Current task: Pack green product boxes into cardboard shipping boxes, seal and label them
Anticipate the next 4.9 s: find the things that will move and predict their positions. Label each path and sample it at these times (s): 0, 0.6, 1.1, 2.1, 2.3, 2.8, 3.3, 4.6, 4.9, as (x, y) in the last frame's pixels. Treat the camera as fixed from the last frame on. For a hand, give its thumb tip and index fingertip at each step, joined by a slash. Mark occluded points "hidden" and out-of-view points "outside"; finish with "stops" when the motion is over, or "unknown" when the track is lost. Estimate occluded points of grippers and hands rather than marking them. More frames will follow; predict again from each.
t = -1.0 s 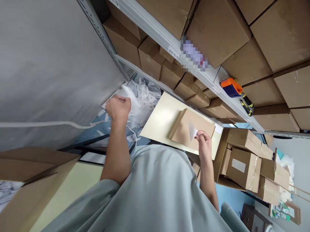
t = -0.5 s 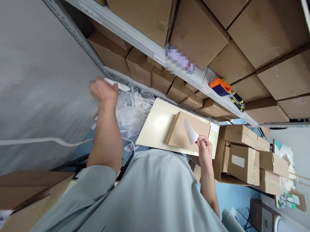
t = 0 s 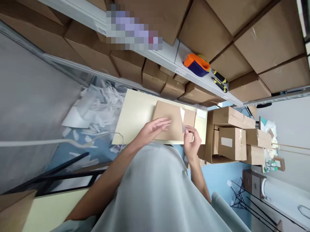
white shipping label: (183, 119) (191, 127) (205, 120) (202, 123) (203, 123) (201, 124) (201, 124) (199, 123) (199, 122)
left hand: (169, 126)/(170, 119) (190, 132)/(186, 125) (199, 136)/(195, 130) (197, 135)/(192, 127) (196, 135)/(192, 126) (196, 135)/(191, 128) (196, 135)/(189, 129) (195, 129)/(188, 123) (194, 127)/(188, 124)
right hand: (187, 131)/(184, 130) (200, 133)/(197, 133) (204, 134)/(200, 134) (210, 128)/(205, 128) (210, 128)/(206, 128) (208, 128)/(204, 128) (207, 127)/(204, 128) stops

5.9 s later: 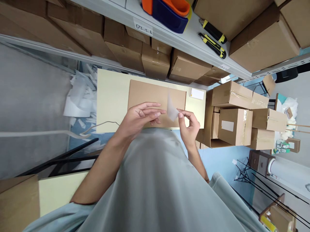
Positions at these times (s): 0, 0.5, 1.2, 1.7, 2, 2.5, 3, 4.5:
white shipping label: (171, 108) (168, 99) (183, 101) (179, 100) (181, 108) (176, 110) (166, 101) (175, 109)
left hand: (163, 114)/(161, 107) (157, 109)/(164, 100) (161, 117)/(164, 102) (164, 123)/(163, 104) (166, 122)/(162, 104) (163, 121)/(166, 115) (165, 125)/(171, 118) (161, 119)/(159, 124)
right hand: (180, 113)/(177, 114) (169, 118)/(167, 118) (183, 117)/(180, 115) (195, 112)/(192, 112) (189, 113)/(186, 114) (186, 113)/(184, 115) (171, 119)/(167, 119) (185, 112)/(182, 114)

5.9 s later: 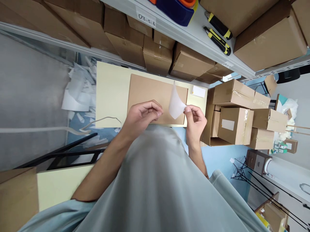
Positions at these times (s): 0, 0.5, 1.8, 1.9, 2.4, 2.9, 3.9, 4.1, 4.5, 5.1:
white shipping label: (176, 104) (177, 105) (175, 109) (175, 110) (176, 113) (177, 114) (176, 112) (176, 110) (176, 107) (175, 106)
left hand: (161, 113)/(160, 116) (165, 113)/(162, 116) (165, 120)/(163, 122) (165, 120)/(163, 123) (167, 121)/(166, 123) (169, 123)/(167, 125) (167, 119)/(166, 121) (166, 118)/(166, 120) (168, 117)/(169, 115) (176, 129)/(178, 109)
right hand: (186, 106)/(184, 109) (187, 108)/(184, 110) (187, 112)/(183, 114) (187, 113)/(184, 115) (188, 115)/(184, 117) (189, 116)/(184, 118) (188, 114)/(185, 117) (188, 113)/(185, 116) (188, 110)/(184, 113) (187, 104)/(185, 109)

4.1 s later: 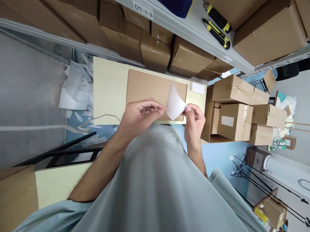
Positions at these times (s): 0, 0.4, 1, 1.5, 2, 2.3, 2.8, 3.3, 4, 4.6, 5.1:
white shipping label: (175, 103) (175, 100) (173, 98) (174, 97) (176, 101) (176, 103) (175, 104) (172, 103) (164, 108) (160, 101) (158, 102)
left hand: (165, 111)/(165, 113) (167, 109)/(168, 108) (175, 121)/(177, 102) (147, 103)/(157, 89) (146, 101)/(161, 96) (157, 108)/(162, 107) (161, 114)/(158, 117) (151, 97)/(147, 104) (160, 108)/(149, 99) (152, 102)/(141, 88) (150, 102)/(139, 87)
right hand: (187, 106)/(184, 109) (187, 103)/(183, 106) (186, 97)/(184, 102) (189, 98)/(187, 104) (192, 101)/(190, 109) (191, 102)/(189, 110) (189, 104)/(187, 110) (177, 109)/(175, 110) (157, 127)/(154, 131) (170, 107)/(170, 109) (167, 107)/(168, 109)

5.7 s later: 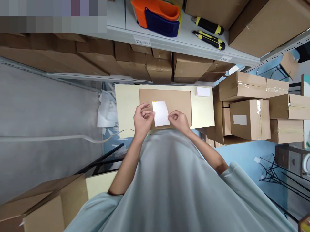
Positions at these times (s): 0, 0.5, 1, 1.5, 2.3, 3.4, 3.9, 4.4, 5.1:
white shipping label: (161, 113) (165, 109) (166, 108) (166, 108) (165, 108) (164, 107) (164, 108) (163, 107) (159, 106)
left hand: (155, 112)/(148, 105) (159, 109)/(155, 102) (159, 109)/(156, 101) (158, 108)/(156, 101) (159, 107)/(158, 101) (165, 115)/(165, 103) (161, 116)/(162, 104) (161, 111)/(160, 100) (158, 109)/(162, 101)
right hand: (168, 117)/(168, 119) (172, 111)/(172, 114) (172, 110)/(171, 113) (171, 110)/(171, 112) (171, 110)/(171, 112) (166, 113)/(166, 102) (167, 115)/(167, 102) (164, 112)/(163, 100) (162, 111)/(158, 99)

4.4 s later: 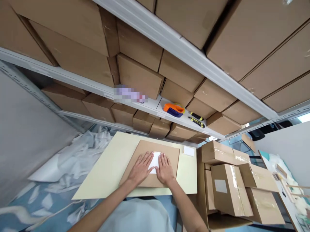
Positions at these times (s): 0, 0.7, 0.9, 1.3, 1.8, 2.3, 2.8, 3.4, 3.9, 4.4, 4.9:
white shipping label: (155, 162) (153, 161) (153, 161) (153, 163) (151, 155) (152, 152) stops
flat brown cardboard box: (153, 164) (153, 164) (153, 164) (153, 164) (151, 157) (151, 154) (150, 150) stops
orange and blue tape dispenser: (174, 110) (174, 110) (174, 110) (174, 110) (174, 110) (174, 110) (174, 110) (172, 109) (164, 156) (164, 167) (152, 171)
left hand: (152, 166)/(155, 155) (150, 164)/(156, 156) (146, 168)/(154, 160) (144, 170)/(147, 159) (129, 159)/(128, 154) (132, 155)/(130, 149) (156, 122)/(155, 113) (171, 124)/(172, 116) (158, 169)/(157, 166) (152, 177)/(154, 172) (137, 180)/(142, 166)
right hand: (155, 167)/(158, 156) (153, 167)/(155, 154) (153, 167)/(155, 154) (157, 167)/(162, 156) (172, 164)/(170, 160) (173, 160)/(171, 157) (180, 123)/(185, 115) (175, 114)/(176, 109) (161, 164)/(159, 159) (154, 174)/(153, 171) (151, 183)/(151, 181)

